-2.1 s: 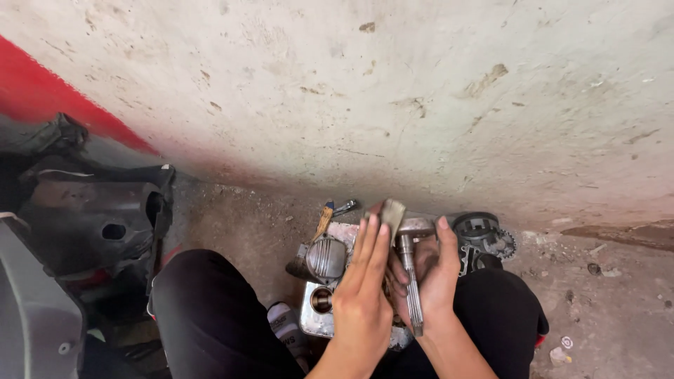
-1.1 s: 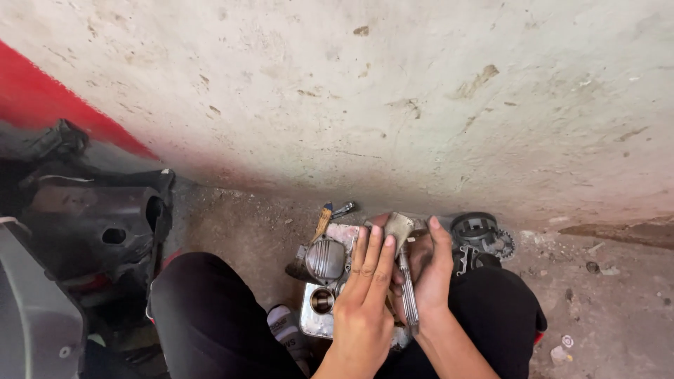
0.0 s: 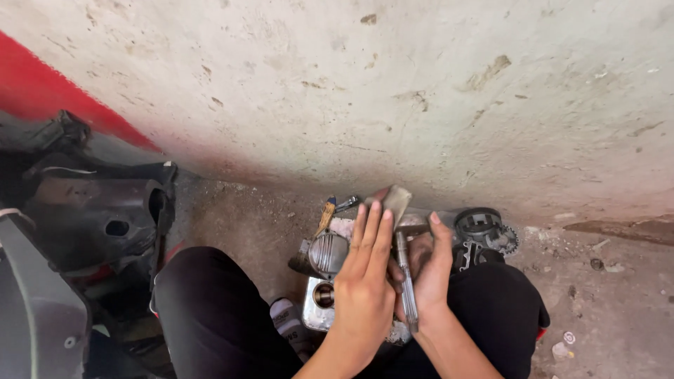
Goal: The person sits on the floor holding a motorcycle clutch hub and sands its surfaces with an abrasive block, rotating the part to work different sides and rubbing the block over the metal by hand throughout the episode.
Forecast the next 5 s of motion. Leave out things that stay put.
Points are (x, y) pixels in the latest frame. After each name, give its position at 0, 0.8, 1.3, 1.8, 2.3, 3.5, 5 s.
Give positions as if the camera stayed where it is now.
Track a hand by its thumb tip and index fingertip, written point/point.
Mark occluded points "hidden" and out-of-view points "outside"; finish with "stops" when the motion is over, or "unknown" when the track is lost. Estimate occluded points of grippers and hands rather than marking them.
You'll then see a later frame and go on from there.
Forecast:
folded reddish abrasive pad: (389, 207) (394, 219) (383, 202) (391, 225) (392, 201) (392, 212) (391, 209)
left hand: (378, 266)/(383, 211) (369, 269)/(385, 225) (367, 260)/(378, 209) (375, 271)/(387, 227) (373, 258)/(385, 210) (375, 262)/(385, 214) (375, 267)/(384, 217)
right hand: (438, 211)/(392, 220) (434, 212)/(387, 220) (425, 217)/(387, 231) (440, 215)/(395, 230) (434, 220)/(396, 236) (429, 218)/(390, 220) (431, 223)/(388, 230)

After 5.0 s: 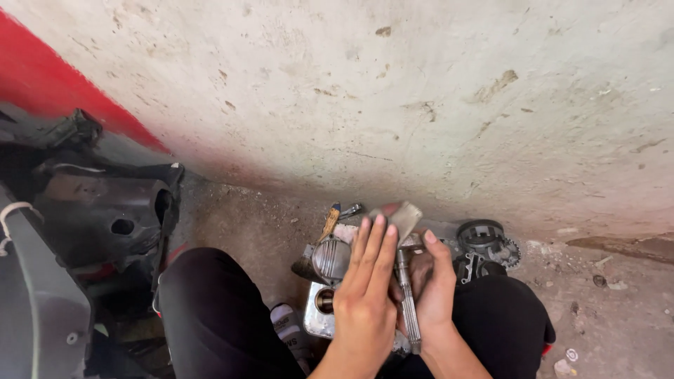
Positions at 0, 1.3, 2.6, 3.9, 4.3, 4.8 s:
metal hub disc with splined shaft: (402, 263) (406, 266) (403, 251) (404, 250) (398, 260) (417, 252)
folded reddish abrasive pad: (397, 220) (404, 221) (387, 218) (388, 218) (387, 216) (345, 191)
left hand: (380, 277)/(390, 228) (382, 278)/(396, 228) (370, 272)/(381, 225) (369, 269)/(379, 226) (373, 268)/(380, 225) (329, 231)/(335, 195)
right hand: (435, 234)/(393, 241) (438, 227)/(402, 224) (430, 234)/(399, 260) (433, 229)/(401, 261) (431, 235)/(397, 251) (459, 223)/(410, 230)

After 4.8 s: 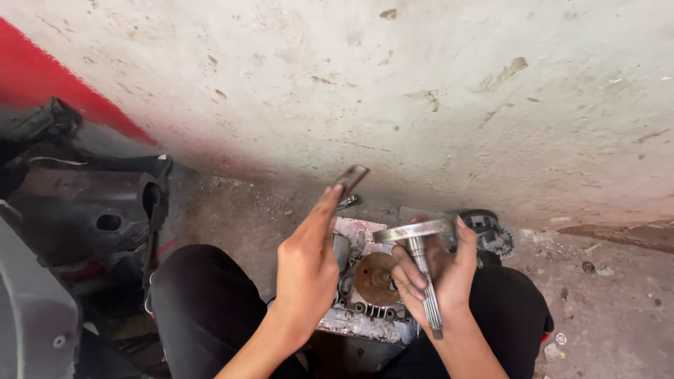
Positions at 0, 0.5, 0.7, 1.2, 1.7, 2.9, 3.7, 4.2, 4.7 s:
metal hub disc with splined shaft: (418, 247) (437, 259) (437, 256) (439, 263) (430, 282) (434, 252) (389, 251) (409, 250) (404, 249)
folded reddish abrasive pad: (347, 184) (337, 216) (336, 218) (334, 220) (333, 222) (342, 234) (371, 219) (424, 216) (423, 209)
left hand: (329, 225)/(336, 188) (326, 223)/(332, 212) (323, 224)/(329, 214) (322, 227)/(329, 217) (321, 227)/(329, 218) (325, 234)/(340, 225) (353, 253)/(361, 223) (389, 257)/(410, 220) (392, 254)/(407, 212)
right hand: (463, 218)/(411, 225) (505, 242)/(416, 236) (508, 244)/(404, 221) (499, 236)/(385, 225) (498, 262)/(379, 232) (505, 245)/(412, 214) (439, 231)/(376, 232) (449, 224)/(402, 218) (447, 221)/(399, 241)

